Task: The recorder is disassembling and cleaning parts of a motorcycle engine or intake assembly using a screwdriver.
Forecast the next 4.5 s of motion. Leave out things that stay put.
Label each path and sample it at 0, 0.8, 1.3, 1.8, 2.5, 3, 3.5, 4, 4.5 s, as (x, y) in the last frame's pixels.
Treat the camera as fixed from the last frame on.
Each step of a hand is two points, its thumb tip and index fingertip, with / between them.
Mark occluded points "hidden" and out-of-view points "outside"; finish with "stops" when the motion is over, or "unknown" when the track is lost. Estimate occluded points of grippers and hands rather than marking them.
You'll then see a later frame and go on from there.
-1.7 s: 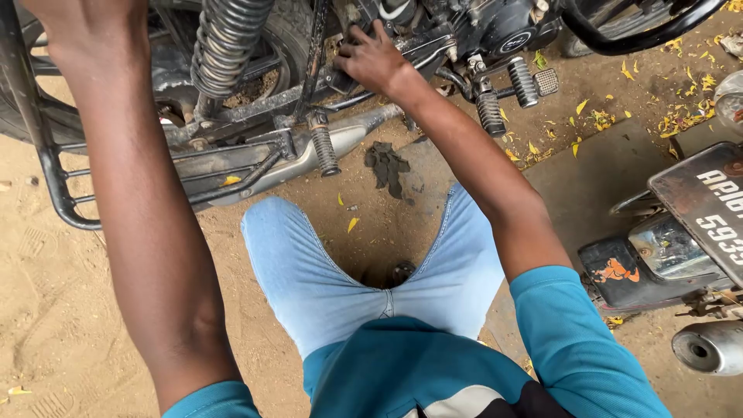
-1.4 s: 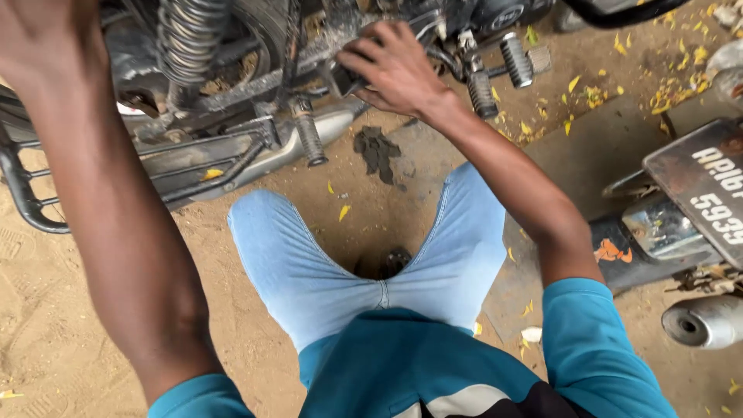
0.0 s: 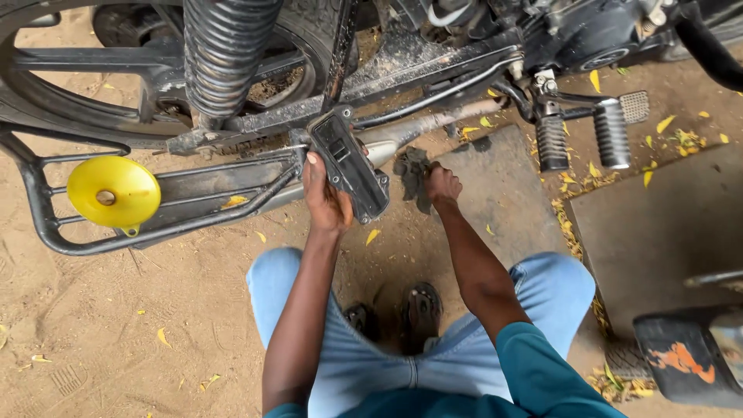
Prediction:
black plastic engine cover: (348, 165) (380, 145) (394, 140) (401, 170) (394, 157) (381, 152) (388, 163) (386, 159) (377, 155)
dirty grey-green rag: (414, 176) (447, 176) (459, 141) (427, 157) (445, 135) (404, 164) (406, 141) (418, 138) (411, 140)
left hand: (308, 155)/(336, 127) (348, 122)/(371, 105) (371, 113)/(384, 93) (381, 132)/(404, 114) (372, 134)/(393, 104) (353, 130)/(373, 101) (369, 136)/(391, 104) (359, 138)/(384, 101) (350, 135)/(372, 100)
right hand: (425, 171)/(430, 168) (461, 166)/(464, 168) (510, 114)/(503, 118) (413, 133)/(409, 113) (439, 125)/(441, 103) (385, 169)/(382, 150) (402, 148)/(398, 126) (412, 147)/(405, 123) (402, 141)/(395, 119)

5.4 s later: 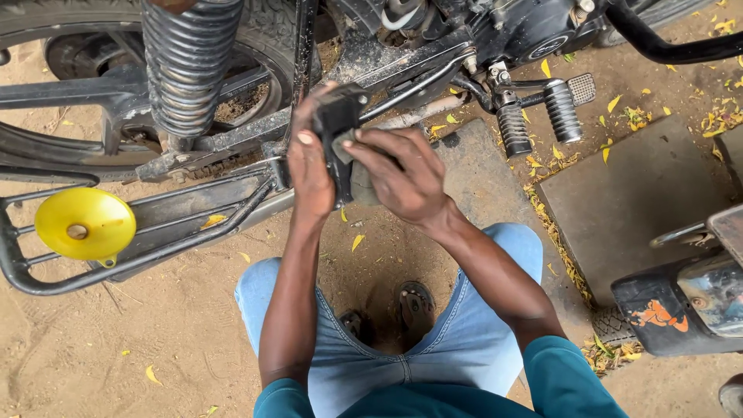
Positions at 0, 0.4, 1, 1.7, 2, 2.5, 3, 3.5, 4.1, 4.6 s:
black plastic engine cover: (339, 137) (315, 140) (347, 129) (323, 135) (333, 133) (355, 137) (379, 166) (380, 159) (392, 169) (394, 158)
dirty grey-green rag: (362, 174) (350, 206) (357, 185) (362, 205) (349, 206) (359, 207) (409, 172) (412, 174) (417, 181) (430, 160)
left hand: (298, 132)/(322, 85) (271, 127)/(299, 84) (318, 139)/(333, 99) (271, 126)/(292, 77) (299, 131)/(320, 83) (312, 139)/(337, 90) (353, 151)/(382, 111) (362, 160)/(381, 124) (391, 171)/(391, 134) (416, 197)/(395, 117)
right hand: (363, 156)/(357, 145) (346, 209)/(343, 200) (364, 156)/(358, 145) (365, 190)/(357, 184) (352, 183)/(341, 171) (362, 183)/(356, 178) (427, 117)/(429, 105) (420, 133)/(411, 119) (427, 146)/(413, 142) (444, 126)/(429, 118)

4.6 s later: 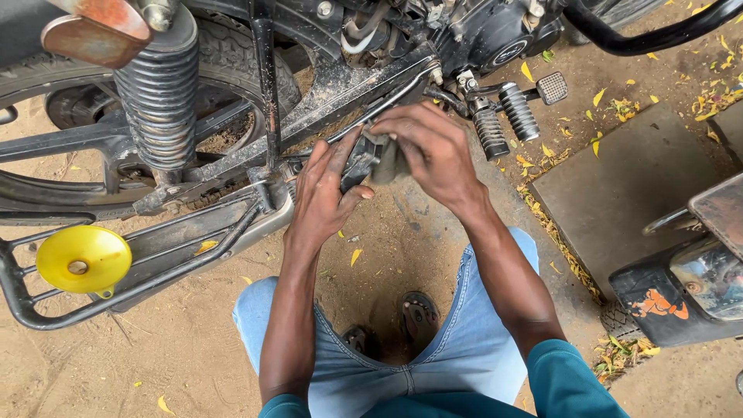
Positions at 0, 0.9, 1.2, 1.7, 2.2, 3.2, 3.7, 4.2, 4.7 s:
black plastic engine cover: (358, 163) (356, 151) (358, 148) (344, 144) (342, 141) (345, 163) (357, 167) (352, 165) (328, 158)
dirty grey-green rag: (390, 160) (391, 172) (398, 137) (375, 157) (381, 171) (376, 178) (393, 167) (388, 137) (386, 173)
left hand: (382, 197)/(355, 124) (382, 196)/(338, 123) (381, 190)/(349, 119) (363, 171)/(338, 116) (358, 176)/(325, 112) (367, 193)/(347, 137) (376, 201)/(361, 141) (368, 193)/(351, 137) (351, 176)/(335, 132)
right hand: (401, 127)/(383, 121) (387, 128)/(378, 131) (392, 119)/(388, 112) (371, 144)/(370, 132) (391, 133)/(390, 127) (387, 153)/(372, 149) (401, 141)/(388, 136) (386, 154)/(378, 146) (405, 153)/(395, 152)

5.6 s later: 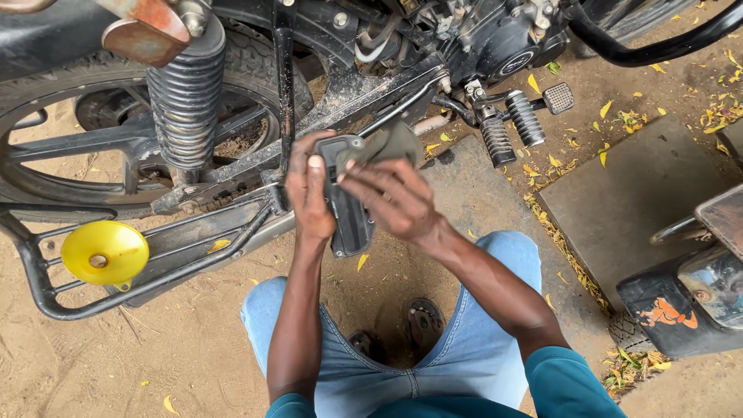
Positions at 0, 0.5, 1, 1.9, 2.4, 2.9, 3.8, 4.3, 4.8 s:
black plastic engine cover: (346, 195) (328, 184) (335, 184) (368, 157) (371, 146) (359, 143) (369, 153) (352, 143) (356, 153)
dirty grey-green rag: (389, 146) (400, 220) (364, 176) (375, 134) (394, 143) (405, 173) (419, 163) (383, 214) (404, 207)
left hand: (317, 158)/(329, 136) (291, 154)/(315, 127) (297, 143)/(330, 111) (335, 117)/(368, 90) (344, 118)/(362, 87) (338, 109)/(355, 82) (336, 117)/(361, 92) (298, 108)/(344, 82) (312, 120)/(347, 91)
right hand: (358, 178)/(350, 170) (392, 194)/(385, 199) (361, 184)/(338, 159) (384, 157)/(379, 139) (391, 170)/(381, 150) (412, 169)/(415, 163) (426, 134)/(419, 117) (388, 210)/(377, 205) (419, 181)/(416, 167)

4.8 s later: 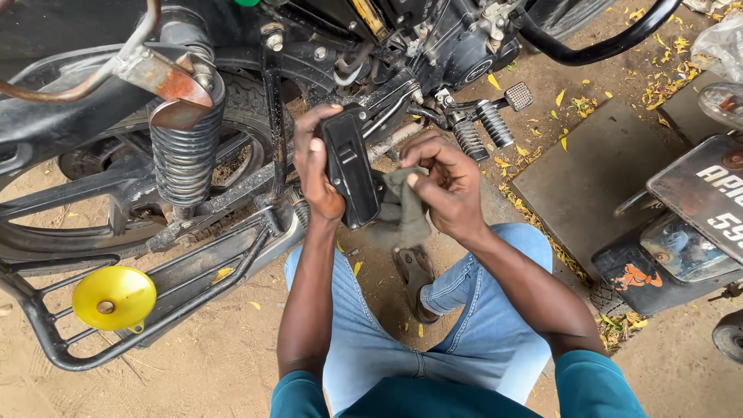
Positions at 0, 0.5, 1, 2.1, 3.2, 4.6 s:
black plastic engine cover: (351, 166) (359, 159) (325, 156) (356, 180) (344, 178) (371, 177)
dirty grey-green rag: (401, 209) (373, 197) (379, 228) (381, 169) (387, 181) (407, 149)
left hand: (307, 142)/(334, 111) (345, 150)/(355, 122) (286, 137)/(299, 104) (329, 148)/(347, 127) (306, 123)/(328, 110) (343, 117)/(368, 112)
right hand: (410, 184)/(407, 172) (372, 164)/(370, 149) (371, 209)/(369, 203) (379, 145)/(372, 131) (390, 159)/(387, 147) (422, 117)/(425, 101)

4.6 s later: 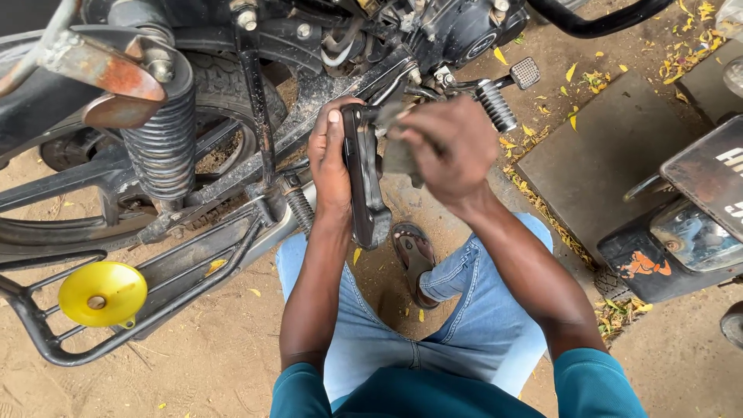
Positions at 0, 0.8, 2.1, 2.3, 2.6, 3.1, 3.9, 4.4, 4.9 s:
black plastic engine cover: (365, 176) (351, 171) (361, 173) (362, 174) (359, 171) (366, 173) (365, 171) (358, 172) (347, 170)
dirty grey-green rag: (401, 149) (385, 191) (399, 178) (390, 161) (406, 145) (393, 163) (392, 179) (388, 187) (383, 201)
left hand: (334, 113)/(361, 107) (321, 109)/(344, 104) (327, 107)/(350, 103) (333, 108)/(356, 104) (327, 108)/(353, 101) (332, 105)/(360, 102) (328, 105)/(358, 103) (324, 110)/(348, 105) (312, 113)/(335, 108)
right hand: (416, 115)/(419, 97) (378, 156)/(366, 146) (381, 136)/(379, 118) (370, 131)/(374, 103) (420, 97)/(419, 88) (366, 130)/(380, 109) (373, 132)/(383, 124) (369, 141)/(385, 140) (361, 157)/(372, 156)

